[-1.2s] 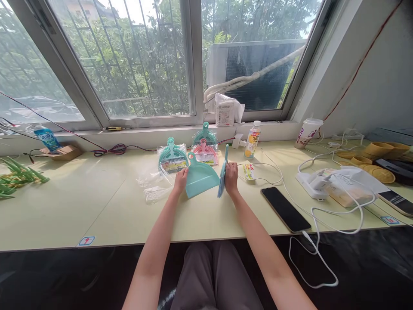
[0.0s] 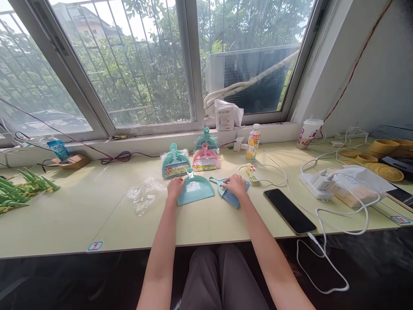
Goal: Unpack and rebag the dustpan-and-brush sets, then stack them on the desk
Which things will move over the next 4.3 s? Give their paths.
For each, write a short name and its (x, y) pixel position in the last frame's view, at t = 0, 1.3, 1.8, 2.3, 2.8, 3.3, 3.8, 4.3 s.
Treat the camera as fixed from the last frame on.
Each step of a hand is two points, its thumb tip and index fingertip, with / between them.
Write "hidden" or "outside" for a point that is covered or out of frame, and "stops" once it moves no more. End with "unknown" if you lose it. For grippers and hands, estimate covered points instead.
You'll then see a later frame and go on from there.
teal dustpan: (195, 189) (222, 189) (222, 188) (222, 182) (207, 176) (206, 176) (207, 179) (204, 176)
teal hand brush: (228, 192) (222, 192) (222, 192) (218, 186) (208, 178) (207, 178) (206, 182) (204, 178)
colorful paper label: (252, 175) (252, 175) (252, 175) (252, 175) (246, 171) (246, 171) (208, 178) (205, 185)
left hand: (184, 180)/(184, 183) (202, 185)/(208, 185) (202, 185)/(209, 184) (216, 185)/(215, 178) (198, 176)/(201, 174) stops
right hand: (224, 185)/(225, 183) (212, 185)/(213, 184) (213, 185)/(214, 184) (217, 173)/(219, 174) (248, 179)/(246, 175) (252, 174)/(248, 169) (209, 181)/(205, 181) (210, 185)/(203, 182)

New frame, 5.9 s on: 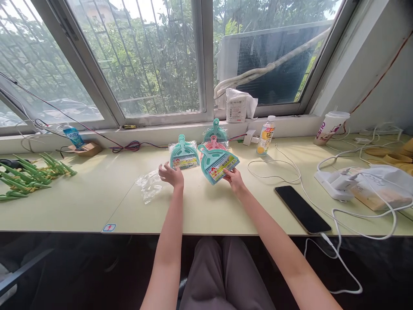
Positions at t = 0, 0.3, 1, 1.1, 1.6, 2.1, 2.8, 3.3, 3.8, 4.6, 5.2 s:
teal dustpan: (217, 163) (217, 164) (214, 169) (216, 168) (212, 174) (217, 165) (216, 171) (213, 172) (217, 164) (212, 172) (217, 162)
teal hand brush: (218, 164) (218, 165) (215, 170) (216, 169) (212, 174) (218, 166) (217, 171) (213, 172) (218, 165) (213, 172) (218, 163)
clear plastic bag: (152, 184) (152, 183) (184, 160) (186, 160) (184, 167) (188, 162) (182, 175) (201, 168) (196, 157) (191, 163) (203, 149)
left hand: (176, 167)/(170, 162) (171, 177)/(169, 168) (184, 168)/(190, 160) (180, 168)/(186, 160) (190, 170)/(197, 164) (195, 170)/(186, 155) (192, 174)/(195, 166) (199, 168)/(203, 159) (194, 162)/(179, 158) (189, 161)/(185, 156) (192, 160)/(180, 157)
right hand: (223, 168)/(225, 167) (223, 169)/(225, 167) (220, 172)/(221, 168) (222, 171)/(223, 168) (218, 176)/(219, 172) (223, 170)/(224, 167) (223, 173)/(223, 170) (218, 174)/(219, 170) (223, 169)/(225, 166) (220, 175)/(219, 169) (223, 168)/(225, 165)

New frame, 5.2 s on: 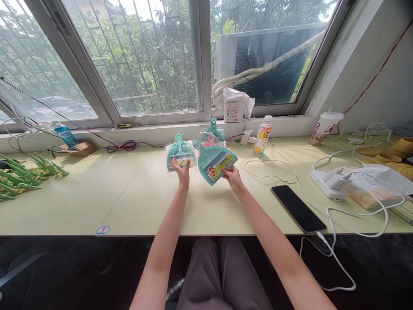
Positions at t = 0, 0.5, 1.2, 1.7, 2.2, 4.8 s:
clear plastic bag: (201, 149) (212, 144) (209, 149) (211, 147) (216, 153) (210, 161)
left hand: (189, 160)/(177, 157) (206, 171)/(208, 162) (204, 165)/(205, 158) (212, 170)/(207, 160) (216, 173)/(211, 161) (189, 160)/(206, 159)
right hand: (220, 168)/(223, 165) (225, 166)/(226, 163) (220, 167)/(221, 165) (220, 167)/(222, 165) (232, 164)/(232, 166) (219, 168)/(219, 166)

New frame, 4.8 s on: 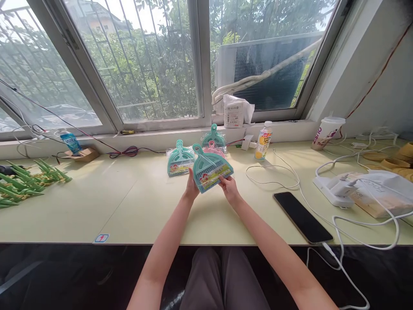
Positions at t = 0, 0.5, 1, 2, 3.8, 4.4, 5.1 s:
teal dustpan: (211, 170) (196, 182) (199, 179) (213, 167) (210, 175) (210, 172) (207, 177)
teal hand brush: (211, 171) (197, 182) (201, 180) (213, 168) (210, 175) (210, 172) (207, 177)
colorful paper label: (214, 175) (202, 186) (205, 182) (214, 173) (211, 179) (210, 174) (207, 181)
clear plastic bag: (210, 167) (195, 180) (199, 177) (213, 166) (210, 175) (210, 172) (207, 177)
right hand: (219, 175)/(219, 173) (208, 182)/(209, 178) (211, 179)/(211, 175) (220, 174)/(221, 174) (225, 171)/(228, 176) (219, 176)/(221, 172) (219, 181)/(219, 177)

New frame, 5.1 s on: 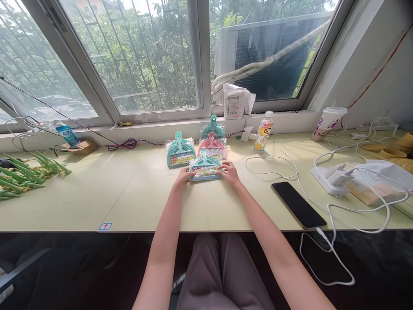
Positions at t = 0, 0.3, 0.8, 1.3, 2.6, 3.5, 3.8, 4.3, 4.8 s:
teal dustpan: (206, 168) (208, 162) (215, 157) (191, 164) (178, 150) (178, 140) (181, 140) stops
teal hand brush: (206, 168) (208, 163) (215, 159) (192, 166) (178, 151) (178, 142) (181, 141) stops
colorful paper label: (206, 172) (209, 168) (214, 164) (193, 170) (179, 154) (179, 146) (182, 146) stops
clear plastic bag: (206, 168) (208, 162) (215, 157) (191, 164) (178, 150) (178, 140) (181, 140) stops
stack of bagged teal dustpan sets: (181, 152) (181, 152) (181, 152) (181, 152) hidden (180, 132) stops
left hand: (198, 173)/(196, 168) (200, 171)/(196, 163) (171, 172)/(167, 166) (171, 163)/(169, 164) (172, 158)/(170, 154) (174, 145)/(172, 140) (174, 141)/(172, 139) (172, 142)/(168, 143) (169, 144)/(161, 141)
right hand: (218, 172)/(219, 168) (219, 170)/(219, 165) (224, 167)/(224, 164) (204, 169)/(202, 166) unknown

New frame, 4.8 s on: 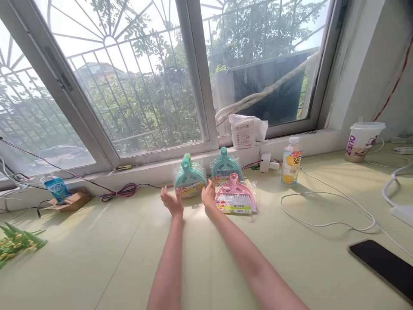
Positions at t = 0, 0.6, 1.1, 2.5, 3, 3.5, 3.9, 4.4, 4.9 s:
colorful paper label: (235, 208) (235, 208) (241, 217) (231, 220) (231, 220) (231, 220) (231, 220) (239, 222) (243, 279)
left hand: (178, 189)/(168, 186) (228, 228)/(224, 211) (249, 237)/(249, 225) (204, 201)/(200, 195) (205, 195)/(200, 189) (203, 194)/(201, 190) (216, 198)/(214, 195) (232, 216)/(230, 209) (234, 262)/(232, 248)
right hand: (205, 187)/(207, 179) (296, 240)/(297, 218) (412, 295)/outside (395, 283)/(402, 261) outside outside/(411, 246) outside/(411, 247) outside/(403, 249) (257, 275)/(249, 249)

